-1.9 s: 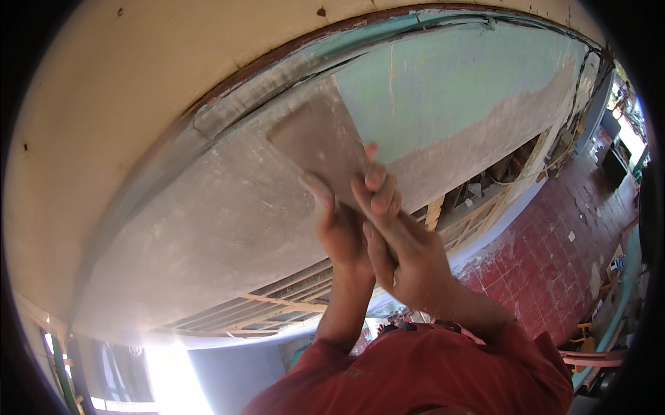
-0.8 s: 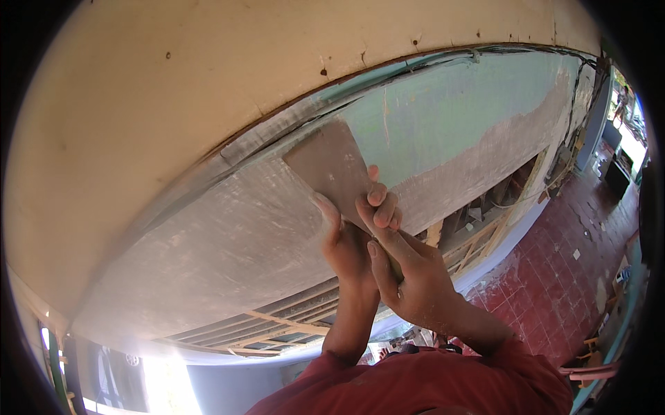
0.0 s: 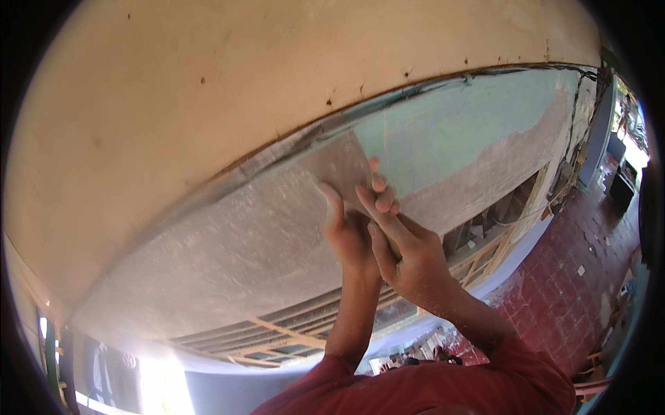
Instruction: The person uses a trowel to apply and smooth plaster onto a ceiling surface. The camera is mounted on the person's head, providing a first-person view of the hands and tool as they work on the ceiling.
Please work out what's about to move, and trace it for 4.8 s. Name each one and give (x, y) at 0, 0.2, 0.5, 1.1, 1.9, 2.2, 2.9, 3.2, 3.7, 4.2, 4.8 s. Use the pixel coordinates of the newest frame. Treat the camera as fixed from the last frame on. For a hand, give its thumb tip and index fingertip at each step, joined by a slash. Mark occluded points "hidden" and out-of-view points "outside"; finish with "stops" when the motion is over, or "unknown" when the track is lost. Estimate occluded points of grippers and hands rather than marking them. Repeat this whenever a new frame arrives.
wide metal scraper with yellow handle: (345, 178) (341, 188) (362, 173) (363, 250) (372, 256) (370, 254) (371, 253) (369, 253) (357, 236) (359, 238) (356, 242)
left hand: (314, 190)/(371, 164) (312, 207)/(368, 180) (305, 235)/(361, 210) (346, 261)/(381, 237) (356, 267)/(389, 273) (353, 268)/(387, 276) (353, 268)/(387, 267) (351, 267)/(387, 265) (343, 257)/(382, 259) (341, 257)/(378, 262) (339, 257)/(376, 264)
right hand: (373, 236)/(364, 194) (379, 242)/(367, 205) (392, 220)/(385, 183) (385, 288)/(384, 261) (388, 294)/(385, 267) (387, 294)/(384, 268) (390, 292)/(384, 268) (389, 291)/(383, 269) (383, 283)/(376, 258) (384, 283)/(377, 258) (378, 283)/(372, 259)

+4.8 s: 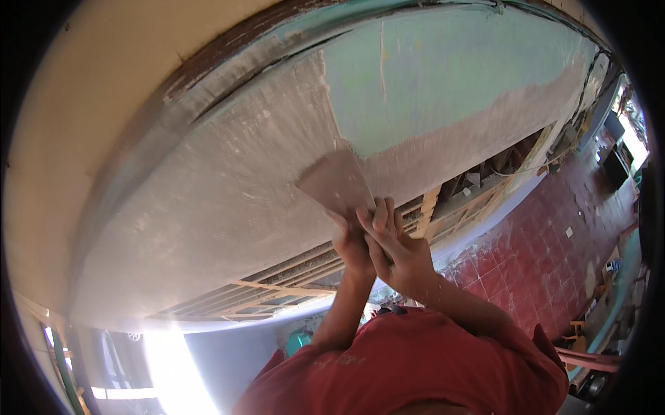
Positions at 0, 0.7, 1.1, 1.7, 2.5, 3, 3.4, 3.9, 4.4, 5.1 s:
wide metal scraper with yellow handle: (343, 193) (337, 194) (328, 169) (317, 138) (310, 147) (316, 126) (317, 111) (321, 128) (319, 119) (341, 192)
left hand: (323, 213)/(368, 222) (309, 208)/(364, 211) (297, 198)/(354, 192) (284, 171)/(353, 156) (282, 183)/(342, 165) (282, 163)/(351, 159) (275, 139)/(349, 134) (279, 166)/(349, 158) (271, 135)/(343, 128) (321, 208)/(365, 216)
right hand: (371, 242)/(363, 215) (366, 249)/(358, 212) (362, 240)/(354, 197) (363, 227)/(352, 175) (362, 233)/(350, 181) (364, 220)/(354, 162) (360, 206)/(350, 143) (363, 227)/(358, 165) (355, 207)/(348, 146) (368, 259)/(366, 221)

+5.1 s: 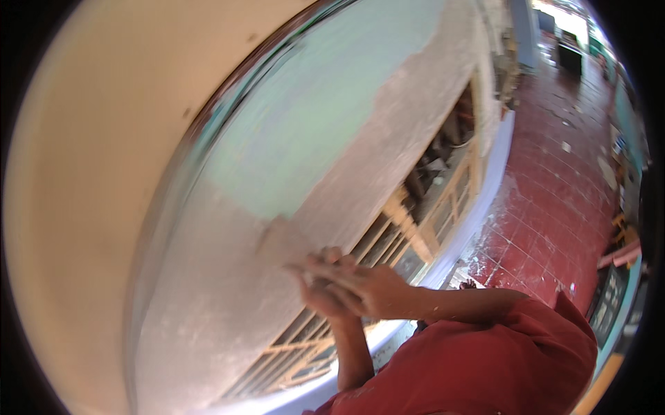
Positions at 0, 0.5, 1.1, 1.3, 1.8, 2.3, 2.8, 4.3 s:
wide metal scraper with yellow handle: (291, 251) (309, 253) (308, 247) (278, 240) (299, 247) (322, 250) (318, 247) (293, 238)
left hand: (285, 269)/(320, 260) (294, 268)/(331, 268) (294, 262)/(333, 254) (268, 261)/(305, 242) (284, 266)/(325, 260) (311, 272)/(348, 252) (302, 268)/(341, 256) (280, 261)/(313, 225)
right hand: (338, 293)/(317, 265) (347, 288)/(334, 271) (348, 272)/(323, 252) (331, 269)/(301, 246) (342, 278)/(319, 258) (364, 277)/(343, 256) (357, 275)/(335, 256) (340, 271)/(315, 250)

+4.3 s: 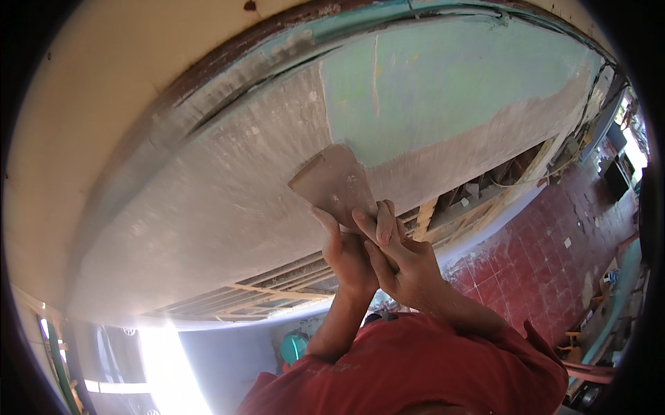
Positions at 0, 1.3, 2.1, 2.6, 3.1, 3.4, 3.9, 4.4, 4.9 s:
wide metal scraper with yellow handle: (342, 194) (347, 201) (338, 196) (335, 204) (348, 233) (371, 237) (363, 220) (340, 200) (318, 167)
left hand: (313, 212)/(373, 192) (319, 216)/(373, 217) (309, 209)/(362, 214) (303, 212)/(358, 226) (324, 242)/(371, 224) (368, 242)/(393, 239) (376, 221)/(399, 235) (363, 198)/(390, 216) (346, 167)/(381, 193)
right hand: (371, 253)/(362, 220) (367, 261)/(360, 223) (360, 264)/(354, 219) (356, 266)/(352, 221) (364, 288)/(388, 240) (382, 282)/(377, 289) (387, 243)/(371, 252) (377, 227)/(365, 245) (365, 208)/(364, 244)

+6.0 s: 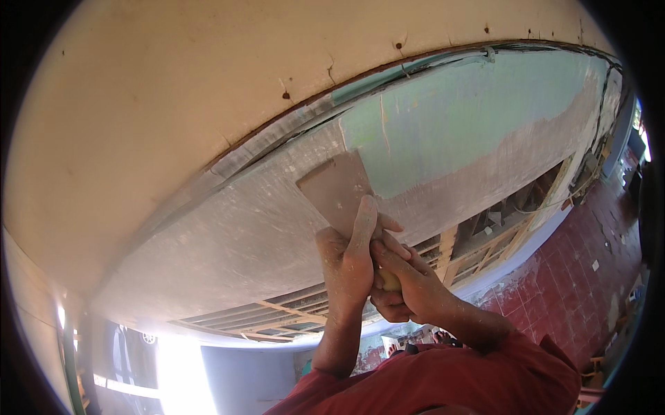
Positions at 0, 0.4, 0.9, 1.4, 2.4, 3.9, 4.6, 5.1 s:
wide metal scraper with yellow handle: (345, 198) (349, 208) (349, 221) (351, 222) (340, 169) (345, 178) (394, 137) (389, 249)
left hand: (365, 193)/(388, 215) (370, 208)/(390, 233) (369, 220)/(388, 245) (367, 220)/(385, 243) (363, 166)/(389, 206) (362, 180)/(392, 209) (397, 159)/(415, 178) (396, 258)/(407, 269)
right hand: (377, 236)/(380, 277) (374, 249)/(380, 281) (376, 252)/(379, 285) (376, 244)/(372, 275) (375, 206)/(377, 253) (381, 219)/(378, 255) (414, 177)/(394, 191) (409, 271)/(400, 289)

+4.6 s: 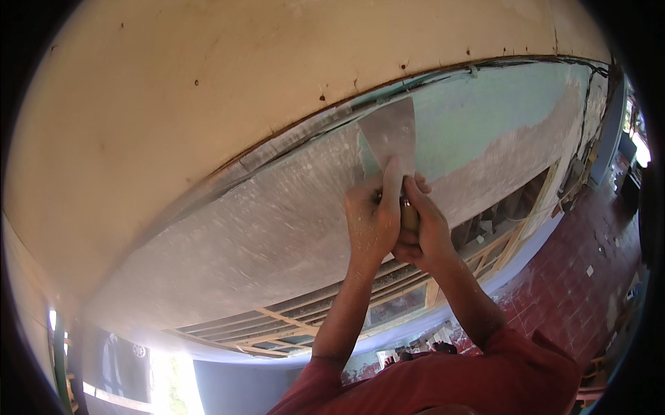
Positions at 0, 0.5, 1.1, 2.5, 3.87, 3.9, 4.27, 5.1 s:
wide metal scraper with yellow handle: (394, 145) (388, 254) (382, 233) (381, 212) (380, 205) (379, 204) (380, 203) (371, 196)
left hand: (398, 161)/(412, 180) (396, 260)/(406, 272) (391, 235)/(419, 252) (388, 211)/(410, 225) (388, 209)/(413, 238) (387, 205)/(412, 236) (388, 206)/(413, 231) (384, 196)/(407, 222)
right hand: (411, 180)/(394, 193) (407, 273)/(399, 292) (407, 262)/(395, 269) (412, 258)/(406, 250) (407, 241)/(403, 249) (407, 238)/(403, 247) (408, 235)/(399, 243) (399, 214)/(386, 223)

